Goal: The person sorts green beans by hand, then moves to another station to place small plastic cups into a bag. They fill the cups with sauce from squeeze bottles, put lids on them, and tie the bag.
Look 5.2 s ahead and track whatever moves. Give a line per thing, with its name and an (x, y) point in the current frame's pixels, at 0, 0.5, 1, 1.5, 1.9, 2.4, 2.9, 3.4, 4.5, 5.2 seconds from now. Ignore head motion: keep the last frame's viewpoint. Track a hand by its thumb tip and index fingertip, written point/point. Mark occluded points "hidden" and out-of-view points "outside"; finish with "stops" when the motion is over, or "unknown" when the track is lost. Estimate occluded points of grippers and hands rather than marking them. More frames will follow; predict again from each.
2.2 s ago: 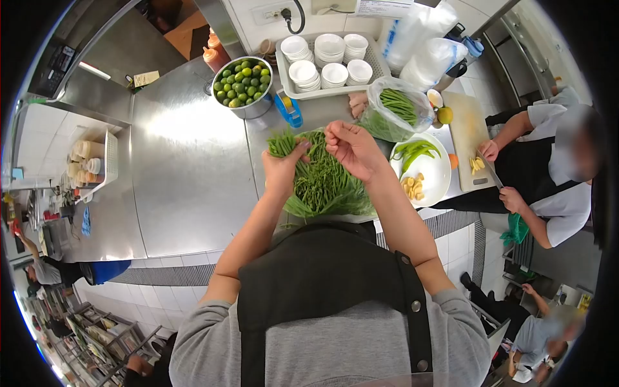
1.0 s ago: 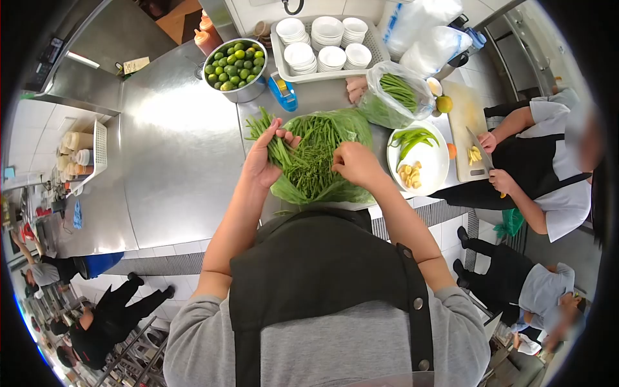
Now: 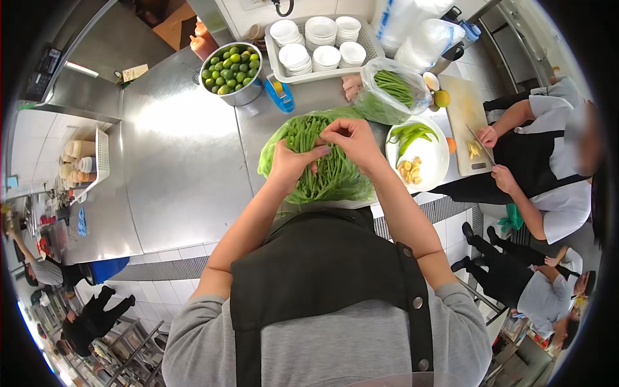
bunch of green beans: (302, 143) (278, 134) (268, 136) (278, 143) (299, 151) (302, 140) (254, 135) (263, 137) (289, 142) (300, 151)
left hand: (325, 149)/(321, 143) (298, 125)/(295, 124) (281, 122)/(277, 122) (284, 124)/(285, 129) (322, 140)/(318, 135) (326, 139)/(323, 134) (263, 120)/(266, 120) (267, 120)/(271, 119) (313, 142)/(310, 138) (321, 159)/(316, 150)
right hand: (324, 135)/(322, 136) (321, 142)/(330, 143) (300, 156)/(304, 155) (339, 145)/(343, 143) (328, 134)/(330, 131) (337, 123)/(330, 129) (318, 162)/(333, 158) (302, 152)/(305, 150) (319, 155)/(324, 146) (327, 140)/(328, 144)

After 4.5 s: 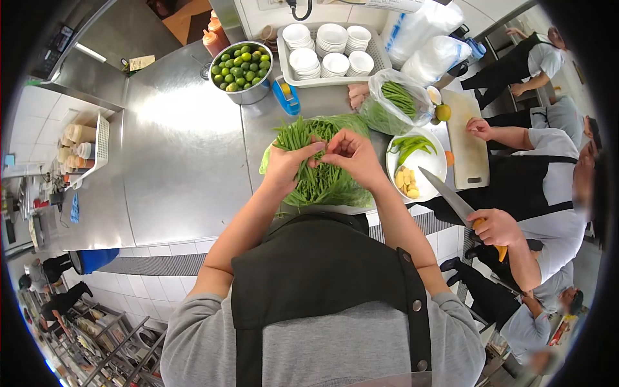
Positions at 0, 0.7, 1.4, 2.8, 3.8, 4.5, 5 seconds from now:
bunch of green beans: (296, 143) (306, 153) (271, 138) (305, 163) (301, 139) (265, 133) (265, 135)
left hand: (320, 145)/(317, 141) (326, 163)/(322, 154) (282, 123)/(283, 122) (323, 167)/(320, 165) (327, 145)/(321, 137) (278, 117)/(273, 113) (275, 120)/(272, 116)
right hand: (324, 159)/(330, 150) (333, 145)/(334, 148) (315, 158)/(311, 159) (345, 127)/(343, 125) (339, 132)/(341, 131) (318, 151)/(317, 151) (317, 148)/(316, 149)

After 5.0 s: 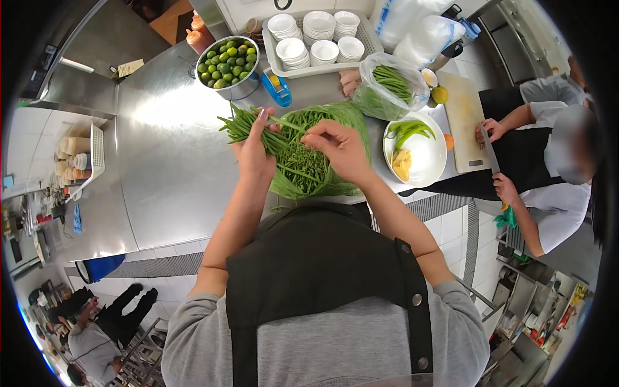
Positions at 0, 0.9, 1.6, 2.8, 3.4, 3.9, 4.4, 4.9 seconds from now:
bunch of green beans: (253, 131) (284, 162) (257, 131) (265, 137) (263, 138) (257, 139) (269, 144) (278, 125)
left hand: (263, 114)/(260, 110) (292, 149)/(300, 145) (268, 115)/(268, 117) (272, 125)/(277, 125) (271, 121)/(276, 125) (264, 123)/(267, 128) (280, 131)/(282, 134) (306, 129)/(300, 123)
right hand: (308, 140)/(306, 141) (330, 144)/(331, 140) (320, 154)/(323, 148) (317, 157)/(314, 151) (330, 125)/(328, 123) (329, 129)/(326, 123) (324, 130)/(329, 128) (311, 138)/(304, 117)

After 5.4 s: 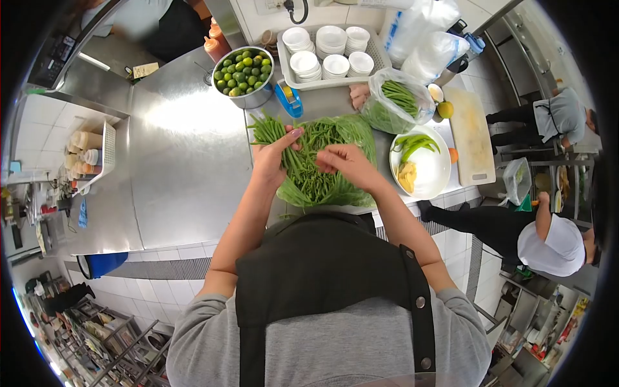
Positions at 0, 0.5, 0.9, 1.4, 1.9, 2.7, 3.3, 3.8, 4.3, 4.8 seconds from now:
bunch of green beans: (276, 138) (268, 136) (277, 147) (304, 186) (297, 171) (303, 143) (283, 138) (251, 138) (240, 147) (281, 149)
left hand: (297, 132)/(291, 129) (284, 125)/(276, 122) (288, 140)/(291, 133) (321, 196)/(326, 185) (317, 172)/(318, 168) (328, 151)/(324, 142) (308, 144)/(304, 138) (256, 124)/(260, 119) (239, 134)/(249, 130) (294, 142)/(297, 142)
right hand: (321, 158)/(319, 163) (319, 148)/(320, 150) (334, 159)/(332, 146) (342, 156)/(339, 148) (342, 140)/(343, 134) (343, 127)/(338, 119) (347, 134)/(342, 135) (355, 144)/(351, 138) (349, 142)/(346, 140) (340, 138)/(342, 136)

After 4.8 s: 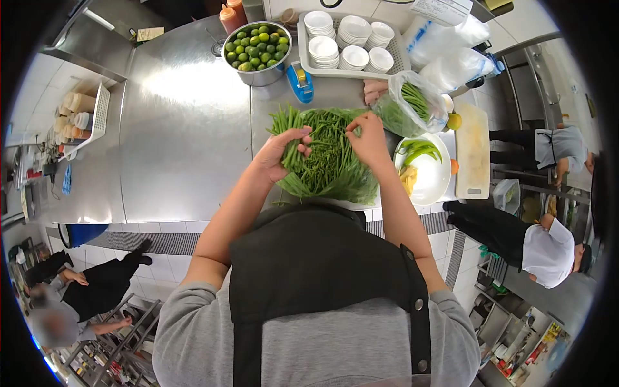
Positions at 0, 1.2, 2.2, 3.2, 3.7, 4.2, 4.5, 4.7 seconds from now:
bunch of green beans: (289, 134) (278, 123) (285, 133) (293, 118) (287, 121) (283, 125) stops
left hand: (305, 130)/(307, 130) (286, 117)/(291, 113) (299, 130)/(302, 123) (315, 115)/(310, 110) (306, 117)/(306, 111) (292, 114)/(298, 106) (292, 120)/(295, 114) (296, 122)/(300, 119)
right hand: (350, 131)/(352, 130) (330, 145)/(323, 149) (344, 148)/(350, 148) (331, 149)/(329, 152) (326, 143)/(324, 140) (349, 136)/(346, 123) (348, 147)/(347, 145) (344, 148)/(345, 147)

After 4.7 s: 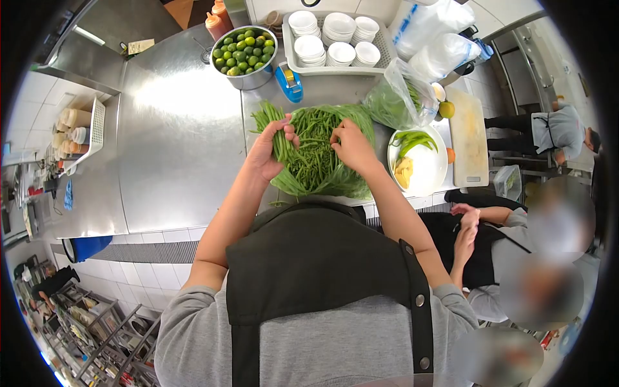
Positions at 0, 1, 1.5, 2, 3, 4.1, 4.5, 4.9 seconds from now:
bunch of green beans: (275, 129) (292, 121) (271, 124) (277, 130) (304, 121) (266, 120) (269, 124) (299, 159)
left hand: (285, 121)/(289, 117) (320, 128)/(313, 123) (285, 110)/(277, 110) (286, 121)/(287, 119) (329, 131)/(324, 120) (286, 114)/(280, 105) (290, 121)/(283, 111) (312, 159)/(316, 150)
right hand: (336, 144)/(337, 143) (341, 124)/(340, 130) (315, 149)/(315, 149) (341, 134)/(342, 126) (334, 137)/(336, 135) (311, 157)/(314, 158) (321, 148)/(330, 154) (316, 146)/(304, 144)

